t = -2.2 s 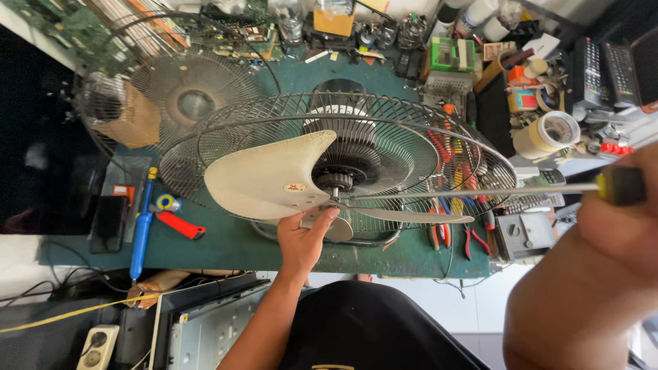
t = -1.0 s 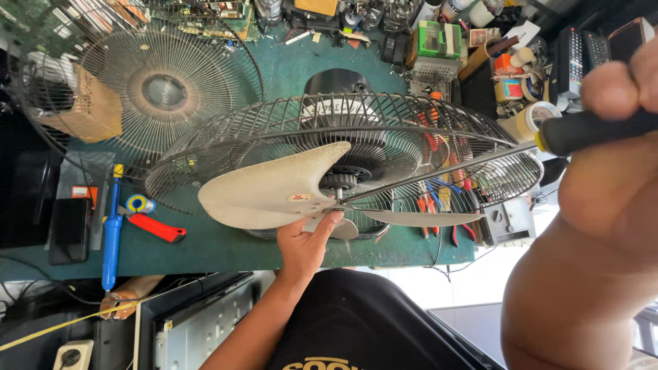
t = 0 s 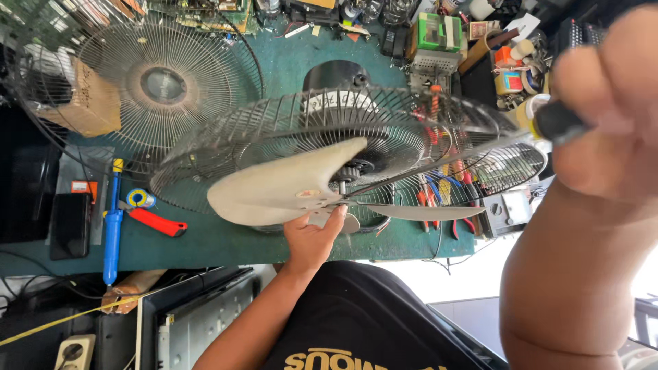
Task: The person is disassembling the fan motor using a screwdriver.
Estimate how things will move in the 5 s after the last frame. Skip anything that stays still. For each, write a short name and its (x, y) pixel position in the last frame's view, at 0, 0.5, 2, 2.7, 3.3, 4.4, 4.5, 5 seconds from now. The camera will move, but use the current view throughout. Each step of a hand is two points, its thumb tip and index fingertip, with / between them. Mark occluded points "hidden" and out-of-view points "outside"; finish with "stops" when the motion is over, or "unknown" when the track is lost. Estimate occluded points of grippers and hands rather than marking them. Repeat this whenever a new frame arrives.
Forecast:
long screwdriver with black and yellow handle: (493, 143) (508, 148) (520, 147) (515, 184) (523, 194) (523, 180) (524, 192) (524, 184)
right hand: outside (645, 153)/outside (521, 146)/(612, 85) (529, 177)/(545, 163) (481, 192)/(516, 191) (490, 192)/(508, 175) (478, 187)/(491, 189) (494, 181)/(500, 194)

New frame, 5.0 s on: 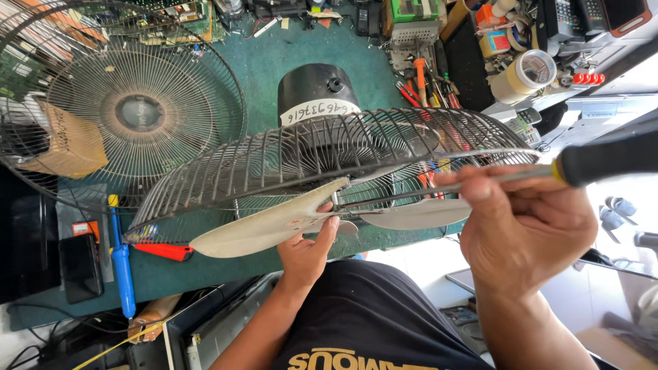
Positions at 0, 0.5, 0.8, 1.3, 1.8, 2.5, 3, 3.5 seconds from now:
long screwdriver with black and yellow handle: (509, 176) (509, 162) (503, 163) (519, 182) (518, 182) (480, 246) (478, 257) (466, 252)
white three-blade fan propeller: (329, 214) (329, 214) (328, 216) (333, 220) (343, 242) (331, 271) (330, 285) (327, 293)
left hand: (334, 226)/(331, 215) (334, 227)/(331, 214) (334, 225)/(331, 215) (335, 227)/(332, 221) (339, 244)/(335, 240) (328, 274)/(318, 263) (325, 288)/(314, 279) (318, 293)/(308, 288)
right hand: (477, 177)/(487, 188) (472, 177)/(482, 158) (464, 178)/(476, 176) (449, 192)/(472, 192) (466, 204)/(474, 178) (437, 279)/(450, 226) (445, 283)/(472, 252) (462, 263)/(452, 244)

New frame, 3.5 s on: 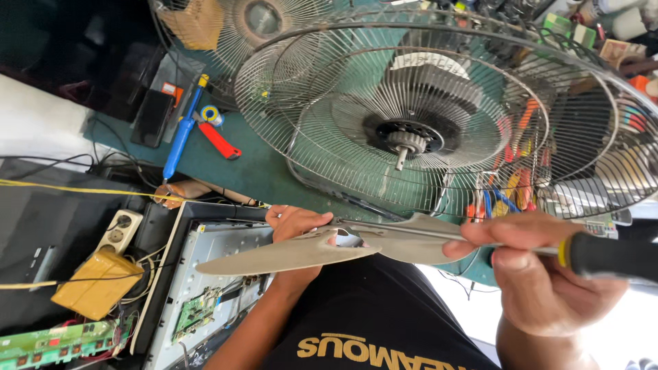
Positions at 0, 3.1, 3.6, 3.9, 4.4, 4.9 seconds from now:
long screwdriver with black and yellow handle: (519, 247) (585, 330) (514, 214) (507, 205) (492, 213) (492, 213)
white three-blade fan propeller: (344, 238) (274, 14) stops
right hand: (508, 256)/(508, 233) (549, 319)/(552, 313) (496, 239)/(494, 228) (496, 221)/(492, 211) (494, 213)/(495, 206) (369, 168)/(421, 162)

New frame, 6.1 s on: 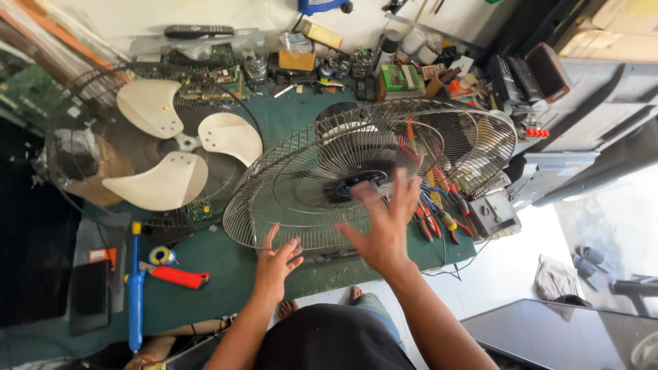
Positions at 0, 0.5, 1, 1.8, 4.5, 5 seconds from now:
white three-blade fan propeller: (186, 142) (186, 142) (186, 142) (186, 142) (194, 100) (167, 131)
wire rear fan guard with black mounting plate: (360, 180) (359, 182) (360, 191) (218, 121) hidden (134, 179)
wire front fan guard with round cap: (170, 147) (170, 147) (170, 147) (170, 147) (175, 106) (151, 141)
black ribbed plastic lock nut: (362, 187) (362, 187) hidden hidden (261, 141) (256, 156)
left hand: (296, 246)/(276, 231) (293, 242)/(273, 224) (290, 274)/(287, 252) (214, 329)/(196, 278) unknown
right hand: (340, 224)/(363, 196) (347, 213)/(369, 192) (375, 220)/(393, 205) (363, 204)/(387, 99) (255, 187)/(260, 171) (265, 220)/(270, 192)

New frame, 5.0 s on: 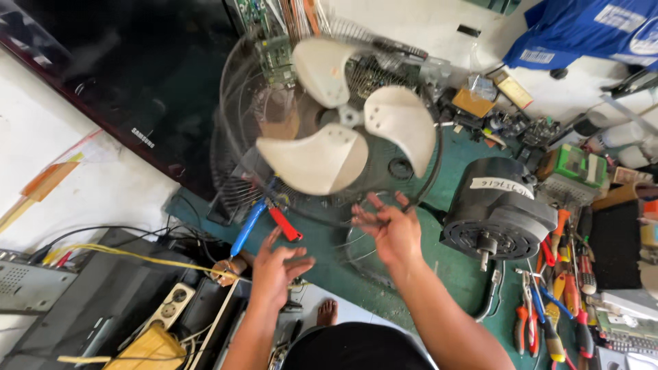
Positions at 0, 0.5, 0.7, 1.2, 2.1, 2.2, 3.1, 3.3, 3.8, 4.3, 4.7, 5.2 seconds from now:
white three-blade fan propeller: (350, 116) (355, 135) (362, 129) (381, 140) (372, 132) (372, 130) (348, 125) (354, 131) stops
wire rear fan guard with black mounting plate: (314, 139) (337, 149) (344, 141) (359, 148) (353, 141) (356, 139) (331, 128) (333, 134) stops
wire front fan guard with round cap: (334, 118) (340, 137) (347, 130) (367, 138) (359, 128) (360, 127) (335, 120) (341, 126) stops
black ribbed plastic lock nut: (401, 169) (409, 169) (409, 162) (408, 182) (402, 171) (407, 168) (369, 166) hidden hidden hidden hidden hidden
black fan motor on tubular stand: (498, 206) (498, 206) (498, 206) (498, 206) (498, 206) (498, 206) (498, 206) (498, 206) (499, 214) (481, 208) (477, 210) (452, 199)
left hand: (292, 258)/(280, 236) (318, 217)/(317, 216) (325, 202)/(321, 198) (329, 190)/(326, 185) (305, 176)/(295, 152) (319, 184)/(299, 155) (286, 154)/(270, 129) (292, 149)/(267, 132) (294, 152)/(257, 143) (307, 157)/(269, 161) (323, 215)/(286, 212) (383, 291)/(349, 279)
right hand: (381, 223)/(396, 203) (394, 206)/(410, 199) (401, 191)/(436, 200) (379, 211)/(379, 204) (368, 209)/(373, 204) (368, 208)/(376, 199) (357, 189)/(352, 201) (375, 241)/(375, 233) (476, 318)/(477, 319) (474, 284)/(506, 246) (469, 267)/(459, 242) (483, 244)/(480, 224)

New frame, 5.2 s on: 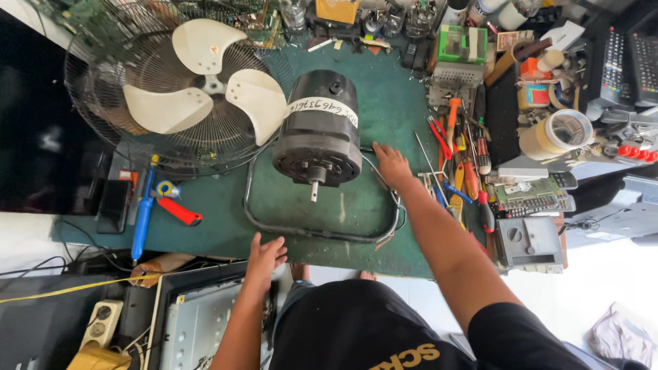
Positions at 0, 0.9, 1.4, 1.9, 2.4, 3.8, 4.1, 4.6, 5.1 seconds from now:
black fan motor on tubular stand: (321, 125) (399, 144) (363, 137) (347, 136) (319, 127) (377, 135) (385, 141) (364, 135) (338, 138)
black motor power cord: (385, 185) (385, 185) (385, 185) (385, 185) (385, 185) (327, 222) (362, 232) (355, 234) (352, 236)
left hand: (285, 239)/(258, 238) (309, 177)/(288, 166) (309, 153)/(299, 138) (314, 215)/(311, 202) (302, 239)/(269, 222) (281, 226)/(270, 213) (274, 221)/(267, 213) (338, 200)/(333, 179) (361, 170)/(355, 148)
right hand: (376, 159)/(368, 140) (415, 213)/(419, 212) (359, 237)/(376, 234) (403, 252)/(407, 246) (420, 255)/(422, 248) (331, 276)/(337, 287) (393, 288)/(388, 296) (400, 289)/(398, 291) (402, 280)/(399, 282)

